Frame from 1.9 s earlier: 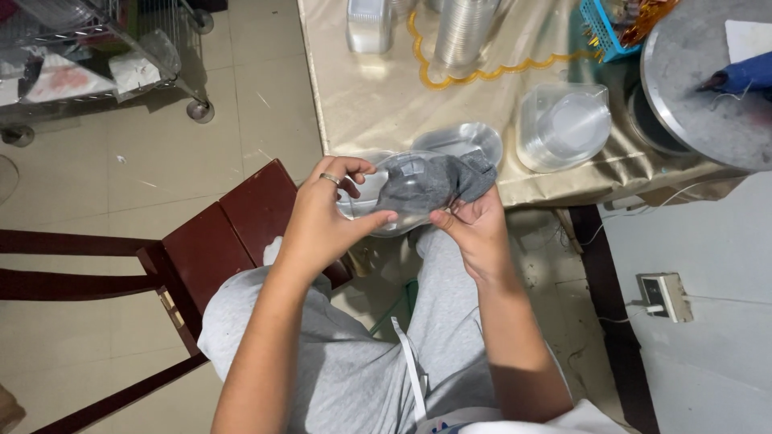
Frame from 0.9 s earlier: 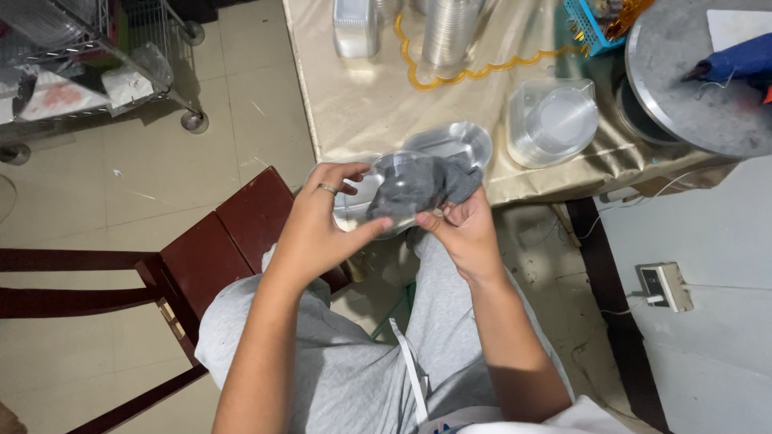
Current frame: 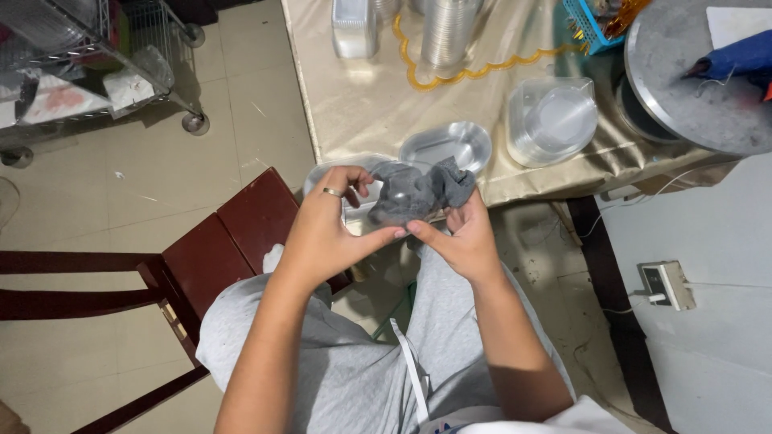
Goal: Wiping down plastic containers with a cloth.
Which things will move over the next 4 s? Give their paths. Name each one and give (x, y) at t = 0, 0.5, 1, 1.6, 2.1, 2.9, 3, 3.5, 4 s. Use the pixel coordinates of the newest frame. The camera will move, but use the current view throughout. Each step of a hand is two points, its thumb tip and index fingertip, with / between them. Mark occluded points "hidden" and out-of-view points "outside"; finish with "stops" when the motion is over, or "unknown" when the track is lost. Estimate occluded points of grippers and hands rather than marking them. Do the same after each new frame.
gray cloth: (420, 190) (415, 192) (414, 193) (420, 192) (434, 196) (373, 209) (375, 209) (388, 200) (367, 226)
clear oval plastic container: (388, 198) (384, 199) (383, 203) (388, 196) (399, 193) (362, 200) (362, 204) (368, 216) (356, 214)
left hand: (400, 233)/(364, 180) (397, 225)/(345, 199) (394, 219)/(342, 199) (399, 234)/(361, 165) (415, 235)/(391, 165) (340, 191)/(340, 152) (348, 187)/(348, 157) (371, 192)/(361, 175) (351, 181)/(350, 168)
right hand: (413, 223)/(433, 173) (406, 225)/(426, 178) (406, 222)/(426, 180) (414, 223)/(432, 175) (422, 214)/(435, 183) (379, 269)/(363, 250) (374, 265)/(357, 229) (379, 246)/(375, 204) (381, 256)/(358, 235)

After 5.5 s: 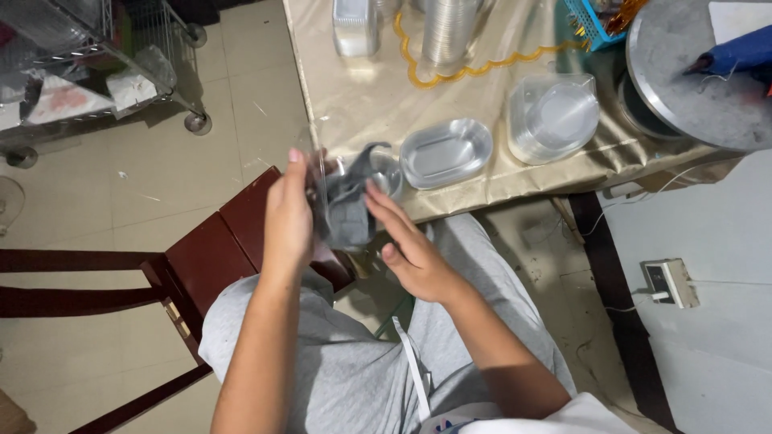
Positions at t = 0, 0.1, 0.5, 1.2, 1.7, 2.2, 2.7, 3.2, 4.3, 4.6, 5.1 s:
gray cloth: (347, 203) (368, 191) (402, 201) (418, 229) (437, 214) (475, 198) (496, 127) (513, 95) (455, 102) (426, 110) (426, 119)
clear oval plastic container: (328, 199) (350, 212) (390, 217) (427, 177) (442, 160) stops
left hand: (294, 152)/(331, 154) (324, 162)/(357, 170) (364, 175)/(382, 169) (329, 165)/(333, 132) (332, 167)/(349, 150) (337, 169)/(348, 149) (351, 177)/(349, 153) (358, 179)/(349, 151) (366, 184)/(355, 157) stops
right hand: (378, 248)/(365, 200) (400, 221)/(396, 180) (409, 210)/(409, 184) (422, 205)/(416, 213) (457, 191)/(448, 201) (489, 179)/(486, 190) (493, 137)/(514, 123) (517, 99)/(530, 87) (425, 127)/(422, 100) (393, 126)/(400, 107) (395, 132)/(407, 122)

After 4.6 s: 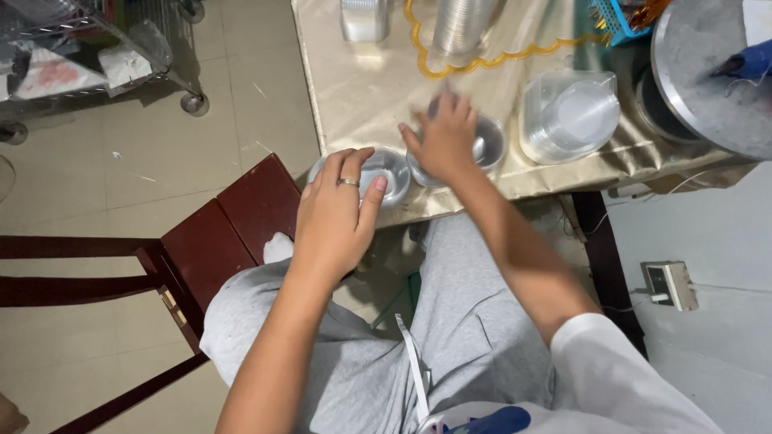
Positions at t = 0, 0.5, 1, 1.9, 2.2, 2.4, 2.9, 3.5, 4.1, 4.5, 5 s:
gray cloth: (439, 104) (438, 112) (469, 107) (455, 126) (452, 130) (455, 128) (454, 130) (453, 125) (456, 125) (459, 123) (544, 88)
left hand: (381, 181)/(369, 152) (383, 181)/(373, 156) (385, 184)/(364, 141) (380, 193)/(364, 153) (381, 195)/(365, 157) (378, 196)/(364, 158) (380, 197)/(366, 164) (383, 199)/(372, 168) (384, 201)/(374, 171) (364, 212)/(374, 198) (363, 205)/(369, 205)
right hand: (404, 119)/(412, 99) (405, 126)/(418, 116) (431, 131)/(453, 99) (437, 138)/(445, 127) (443, 135)/(447, 124) (450, 134)/(447, 123) (443, 138)/(448, 122) (443, 135)/(450, 117) (444, 139)/(453, 121) (447, 144)/(454, 115) (540, 85)/(554, 66)

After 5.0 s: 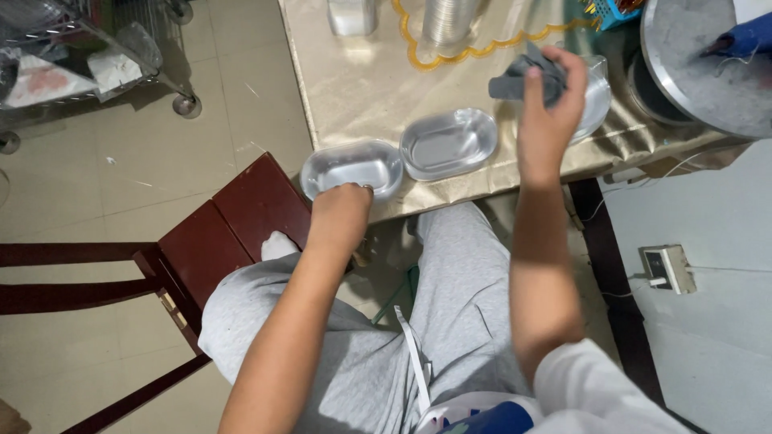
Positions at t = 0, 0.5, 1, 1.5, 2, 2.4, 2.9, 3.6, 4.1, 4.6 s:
gray cloth: (528, 80) (487, 144) (486, 152) (486, 153) (480, 156) (479, 159) (474, 155) (404, 142) (391, 138) (388, 166)
clear oval plastic container: (353, 170) (353, 170) (354, 168) (345, 162) (347, 164) (344, 164) (346, 165) (379, 180) (361, 154) (338, 143)
left hand: (356, 202)/(362, 202) (353, 203)/(359, 205) (356, 198)/(362, 199) (350, 193)/(355, 192) (349, 194)/(355, 193) (348, 192)/(356, 187) (363, 188)/(356, 171) (404, 210)/(383, 160) (380, 171)/(367, 134) (309, 137)/(332, 137)
right hand: (525, 77)/(538, 57) (506, 144)/(511, 132) (507, 153)/(510, 144) (508, 155)/(510, 146) (504, 157)/(506, 148) (503, 158)/(503, 149) (495, 158)/(502, 144) (399, 185)/(400, 137) (389, 200)/(376, 156) (373, 210)/(376, 165)

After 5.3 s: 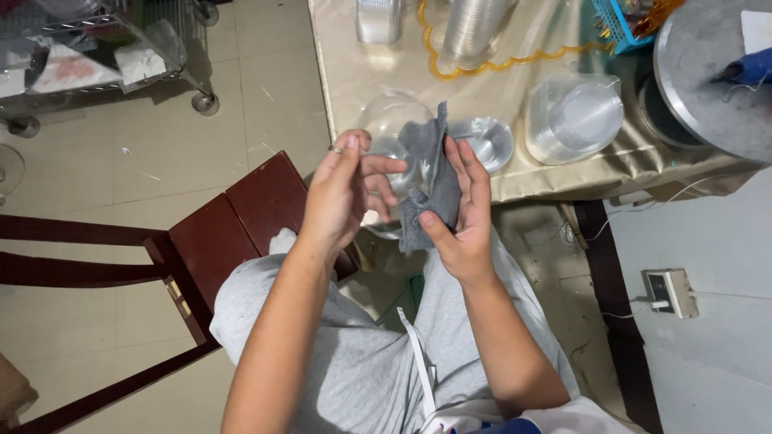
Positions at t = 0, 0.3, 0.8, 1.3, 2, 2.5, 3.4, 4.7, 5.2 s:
gray cloth: (431, 178) (418, 199) (421, 263) (421, 260) (461, 229) (434, 156) (431, 178) (460, 178) (414, 185)
clear oval plastic container: (396, 163) (351, 151) (376, 154) (369, 158) (377, 164) (404, 183) (401, 211) (434, 235) (393, 171)
left hand: (349, 137)/(365, 147) (301, 134)/(321, 133) (331, 129)/(353, 137) (318, 133)/(341, 134) (331, 135)/(355, 140) (378, 153)/(404, 157) (423, 188)/(419, 199) (421, 192)/(457, 204) (393, 169)/(389, 117)
right hand: (419, 214)/(463, 146) (408, 224)/(452, 151) (405, 235)/(420, 157) (414, 230)/(416, 164) (500, 190)/(472, 181) (440, 188)/(436, 163) (422, 208)/(438, 165) (466, 213)/(473, 167) (393, 240)/(407, 183)

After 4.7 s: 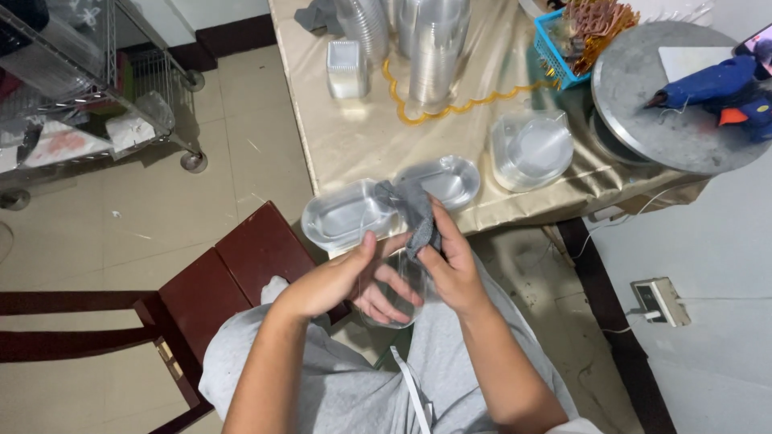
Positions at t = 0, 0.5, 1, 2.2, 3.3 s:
gray cloth: (413, 212) (369, 223) (410, 222) (415, 232) (368, 226)
clear oval plastic container: (392, 268) (346, 212) (366, 227) (396, 222) (357, 221)
left hand: (370, 230)/(412, 236) (342, 212)/(339, 163) (323, 197)/(339, 176) (414, 286)/(383, 188) (338, 213)/(349, 175)
right hand: (420, 244)/(424, 200) (354, 276)/(360, 221) (418, 265)/(405, 199) (427, 226)/(413, 214) (368, 260)/(372, 210)

